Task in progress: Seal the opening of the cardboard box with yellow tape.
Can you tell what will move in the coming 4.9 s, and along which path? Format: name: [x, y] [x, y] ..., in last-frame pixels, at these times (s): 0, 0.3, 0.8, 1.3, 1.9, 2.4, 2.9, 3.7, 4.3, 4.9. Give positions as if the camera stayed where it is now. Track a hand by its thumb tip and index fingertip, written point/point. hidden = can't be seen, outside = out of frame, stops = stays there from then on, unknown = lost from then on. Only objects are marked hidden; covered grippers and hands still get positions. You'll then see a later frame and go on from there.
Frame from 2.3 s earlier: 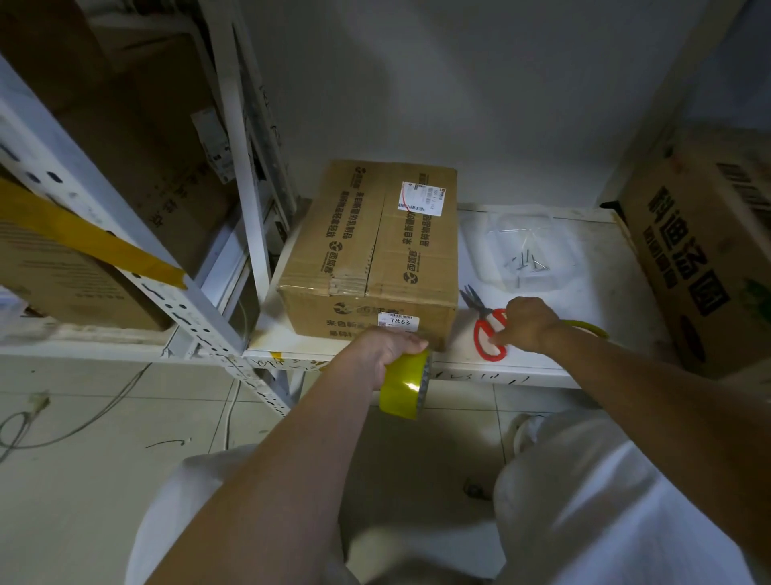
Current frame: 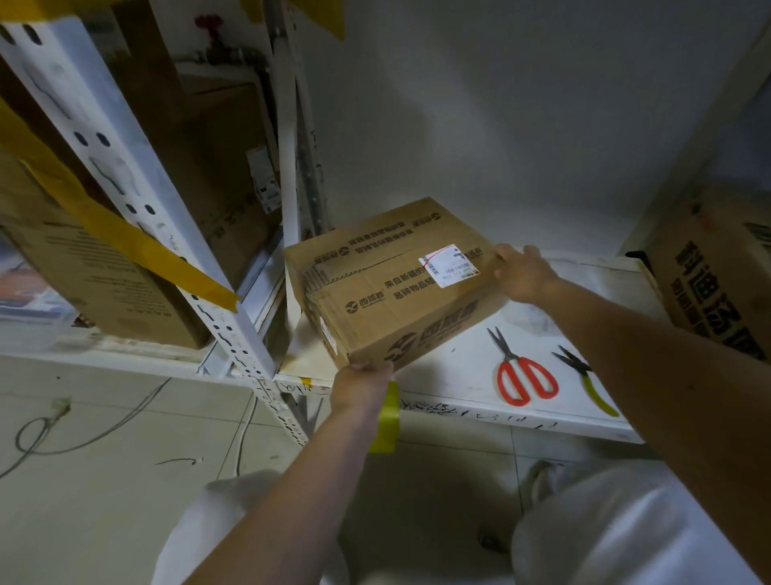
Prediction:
small cardboard box with white label: [395, 283] [399, 281] [415, 295] [411, 287] [409, 288] [405, 286] stops
yellow tape roll: [384, 420] [377, 412] [355, 390] [363, 382] [383, 384] [379, 371] [464, 398] [484, 373] [468, 399] [468, 402]
red-handled scissors: [519, 370] [519, 370] [519, 370] [544, 415] [584, 405] stops
left hand: [387, 359]/[387, 359] [378, 357]/[375, 358] [363, 341]/[360, 341] [362, 338]/[351, 331] [373, 341]/[365, 344] [361, 339]/[365, 334] [475, 367]/[480, 362] [499, 361]/[495, 362] [490, 349]/[470, 354] [493, 353]/[467, 357]
right hand: [496, 269]/[489, 251] [499, 263]/[482, 261] [524, 310]/[508, 303] [528, 391]/[535, 378] [525, 294]/[514, 291] [513, 327]/[493, 317] [476, 363]/[474, 352] [489, 309]/[496, 316] [491, 305]/[497, 313] [486, 315]/[493, 315]

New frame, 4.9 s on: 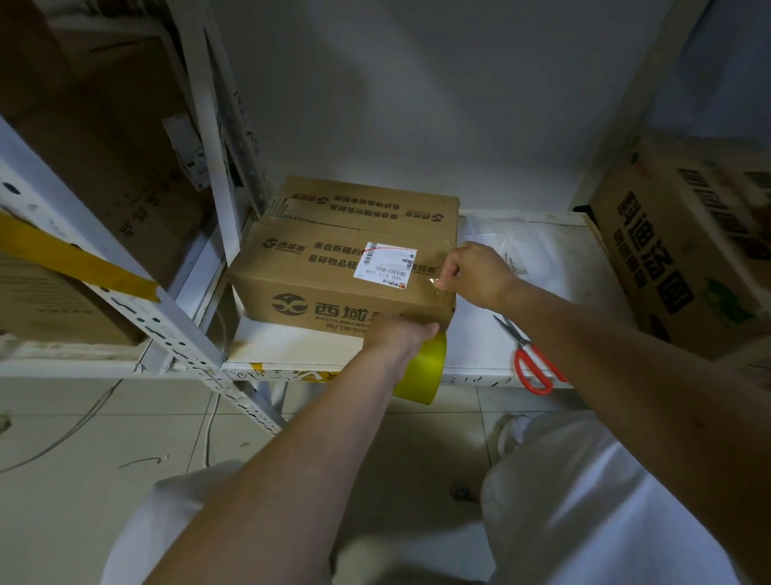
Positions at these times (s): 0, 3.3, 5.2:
yellow tape roll: [422, 369] [418, 383] [413, 386]
red-handled scissors: [530, 358] [530, 358] [479, 339]
left hand: [443, 319]/[419, 325] [432, 343]/[417, 341] [438, 348]/[421, 349]
right hand: [435, 281]/[442, 280] [517, 314]/[530, 321] [478, 339]/[472, 341]

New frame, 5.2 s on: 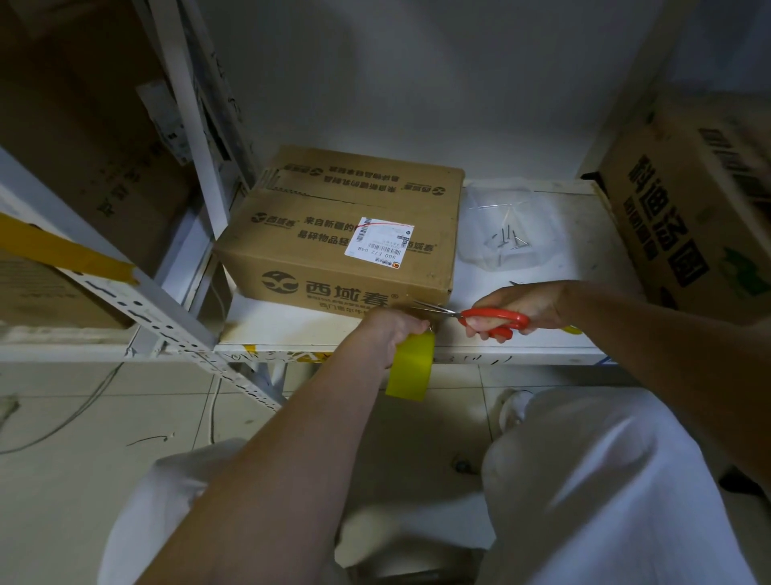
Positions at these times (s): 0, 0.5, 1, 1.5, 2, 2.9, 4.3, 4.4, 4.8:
small cardboard box with white label: [346, 229] [346, 229] [346, 229] [346, 229] [346, 229] [346, 233] [348, 245] [345, 246] [332, 242]
yellow tape roll: [411, 365] [407, 367] [390, 379] [392, 377] [389, 381] [381, 295] [252, 295] [265, 304] [338, 345]
red-handled scissors: [478, 317] [480, 324] [531, 342] [488, 326] stops
left hand: [435, 327]/[418, 328] [430, 330]/[419, 328] [421, 343]/[403, 340] [419, 343]/[414, 338] [417, 344]/[413, 338] [356, 256]/[352, 257] [213, 257]/[217, 252] [230, 265]/[235, 259] [333, 304]/[334, 300]
right hand: [478, 316]/[472, 319] [458, 335]/[474, 340] [503, 352]/[541, 353] [484, 271]/[492, 264] [431, 318]/[438, 260] [426, 205]/[442, 185] [432, 256]/[452, 264] [429, 261]/[448, 266] [417, 275]/[432, 273]

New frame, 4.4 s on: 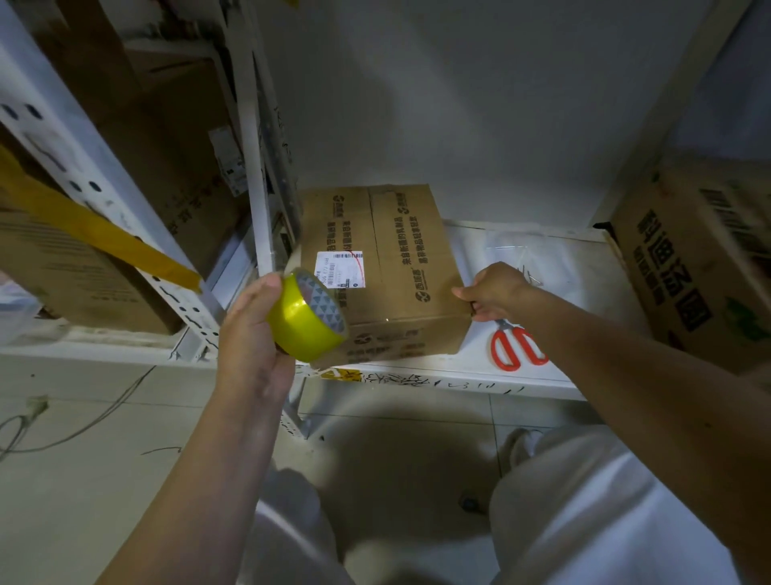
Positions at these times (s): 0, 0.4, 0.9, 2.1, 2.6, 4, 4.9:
small cardboard box with white label: [376, 273] [366, 268] [358, 263] stops
yellow tape roll: [308, 316] [368, 357] [343, 338] [404, 381] [410, 381] [407, 376] [403, 377]
left hand: [284, 280]/[288, 275] [366, 321]/[368, 317] [343, 297]/[342, 292] [421, 344]/[422, 336] [421, 349]/[410, 345] [421, 331]/[405, 325] [418, 336]/[407, 333]
right hand: [450, 291]/[468, 296] [439, 302]/[453, 301] [420, 311]/[429, 312] [410, 330]/[416, 328] [411, 303]/[420, 307] [409, 300]/[440, 269] [396, 330]/[422, 286]

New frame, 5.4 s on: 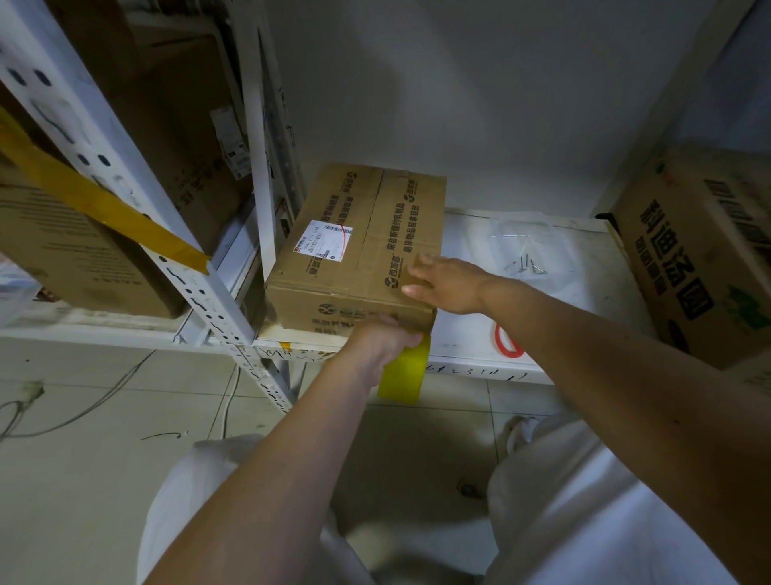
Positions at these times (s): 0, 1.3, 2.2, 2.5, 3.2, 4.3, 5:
red-handled scissors: [506, 339] [506, 339] [506, 339] [506, 339] [509, 335] [464, 341] [462, 351]
left hand: [425, 337]/[410, 326] [415, 332]/[407, 329] [422, 336]/[410, 327] [418, 340]/[409, 335] [425, 345]/[416, 340] stops
right hand: [404, 287]/[406, 268] [386, 309]/[417, 271] [401, 318]/[418, 276] [442, 265]/[453, 290] [506, 349]/[531, 344] [440, 350]/[450, 358] [443, 363]/[463, 362]

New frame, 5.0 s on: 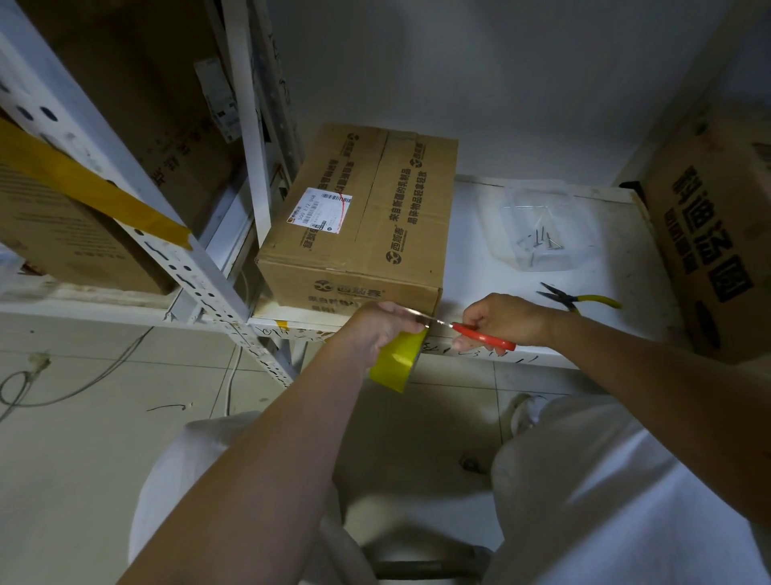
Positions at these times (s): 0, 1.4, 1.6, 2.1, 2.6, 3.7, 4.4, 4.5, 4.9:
small cardboard box with white label: [363, 217] [363, 217] [363, 218] [362, 221] [378, 210] [387, 210] stops
yellow tape roll: [398, 359] [388, 366] [387, 368] [383, 370] [371, 357] [316, 386] [300, 384] [300, 384] [302, 369]
red-handled scissors: [470, 333] [525, 308] stops
left hand: [427, 333]/[420, 323] [417, 336]/[410, 324] [415, 337]/[408, 327] [410, 339]/[402, 328] [394, 329]/[386, 318] [321, 360]/[306, 350] [300, 343]/[277, 344] [299, 344]/[277, 345] [285, 361]/[278, 363]
right hand: [449, 347]/[470, 345] [424, 309]/[432, 254] [411, 304]/[429, 255] [393, 293]/[426, 265] [414, 274]/[433, 248] [310, 327]/[319, 331] [288, 316]/[313, 306] [289, 314]/[319, 292] [323, 322]/[338, 308]

